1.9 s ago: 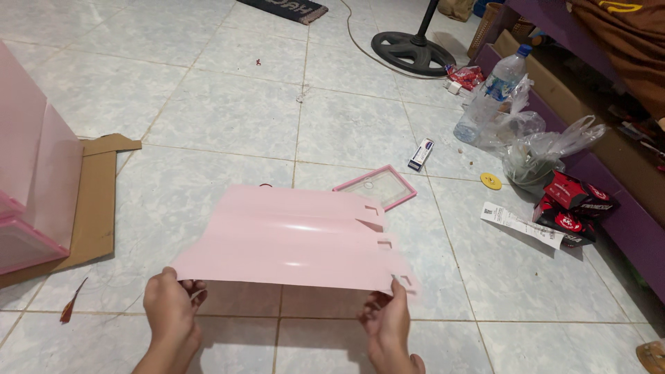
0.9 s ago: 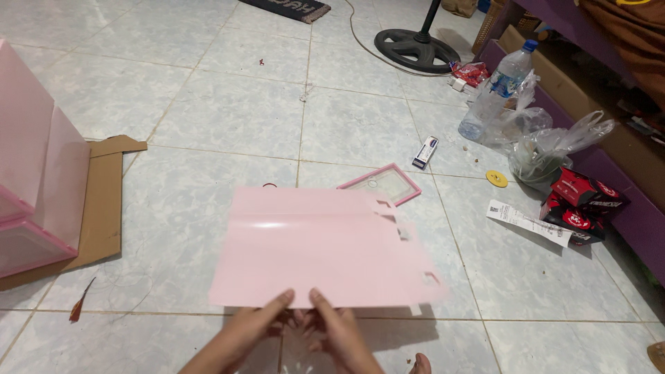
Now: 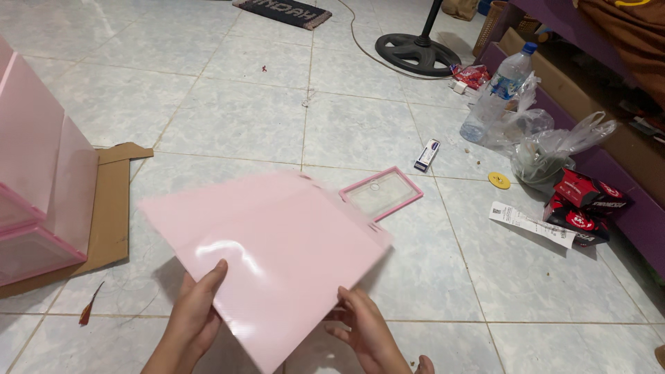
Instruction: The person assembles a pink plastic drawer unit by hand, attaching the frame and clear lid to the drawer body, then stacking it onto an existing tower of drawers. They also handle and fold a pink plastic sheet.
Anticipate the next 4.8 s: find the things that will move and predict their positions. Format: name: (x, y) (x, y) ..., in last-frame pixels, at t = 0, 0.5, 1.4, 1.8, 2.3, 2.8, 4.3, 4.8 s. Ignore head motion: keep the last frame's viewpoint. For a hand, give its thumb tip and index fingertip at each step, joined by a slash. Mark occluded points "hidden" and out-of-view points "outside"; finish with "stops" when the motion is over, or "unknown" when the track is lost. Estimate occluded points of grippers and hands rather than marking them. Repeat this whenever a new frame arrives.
pink plastic sheet: (272, 258) (277, 239) (317, 219) (349, 233) (319, 270) (339, 221) (277, 173) (273, 196)
left hand: (224, 265)/(223, 260) (235, 270)/(243, 276) (287, 315)/(285, 290) (306, 326)/(316, 296) (287, 310)/(288, 287) (290, 302)/(276, 244) (273, 250)/(244, 160) outside/(20, 62)
right hand: (342, 287)/(334, 295) (340, 290)/(352, 274) (304, 321)/(332, 262) (302, 330)/(333, 271) (344, 304)/(343, 266) (400, 291)/(396, 274) (307, 222)/(293, 83) (476, 168)/(434, 104)

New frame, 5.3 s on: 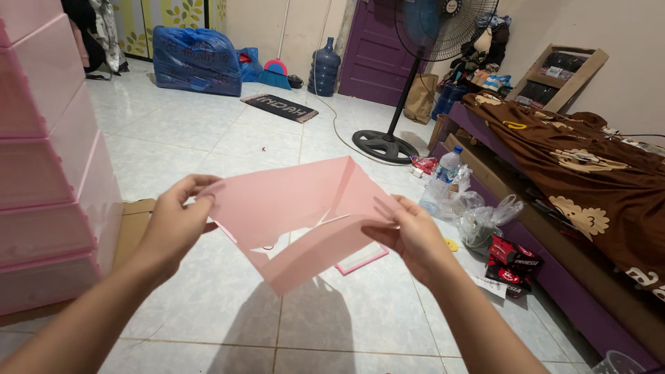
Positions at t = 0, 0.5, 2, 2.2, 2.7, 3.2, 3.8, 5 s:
pink plastic sheet: (299, 216) (285, 255) (298, 279) (295, 278) (308, 281) (326, 287) (316, 289) (289, 284)
left hand: (211, 195)/(222, 184) (215, 192)/(233, 189) (251, 296)/(249, 310) (257, 297)/(261, 307) (257, 294)/(263, 302) (289, 304)/(287, 315) (285, 314)/(286, 319) (288, 313)/(284, 329)
right hand: (388, 209)/(374, 200) (345, 261)/(349, 250) (355, 314)/(354, 317) (359, 305)/(354, 312) (332, 315)/(325, 326) (313, 320)/(304, 333) (309, 321)/(304, 332) (320, 318)/(311, 325)

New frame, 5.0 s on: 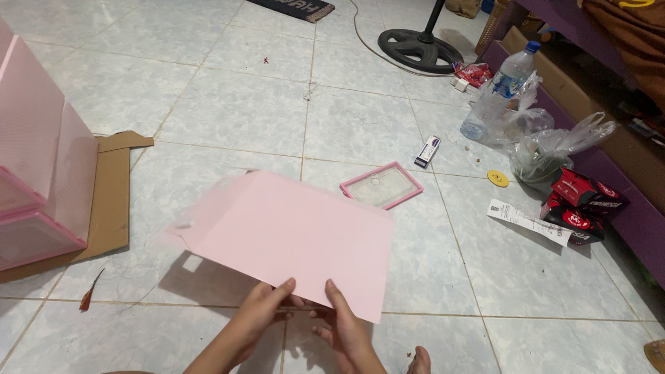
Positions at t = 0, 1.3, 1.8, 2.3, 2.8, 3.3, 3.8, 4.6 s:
pink plastic sheet: (291, 239) (319, 242) (349, 245) (364, 256) (342, 251) (305, 246) (288, 242) (270, 229)
left hand: (289, 278)/(286, 295) (256, 258)/(268, 269) (263, 263)/(275, 278) (277, 269)/(295, 289) (260, 259)/(267, 271) (267, 266)/(274, 274) (289, 279)/(296, 295) (277, 273)/(289, 282)
right hand: (332, 283)/(321, 288) (342, 279)/(330, 294) (325, 284)/(317, 302) (314, 293)/(309, 300) (336, 282)/(327, 290) (334, 280)/(317, 293) (333, 282)/(317, 290) (341, 283)/(327, 287)

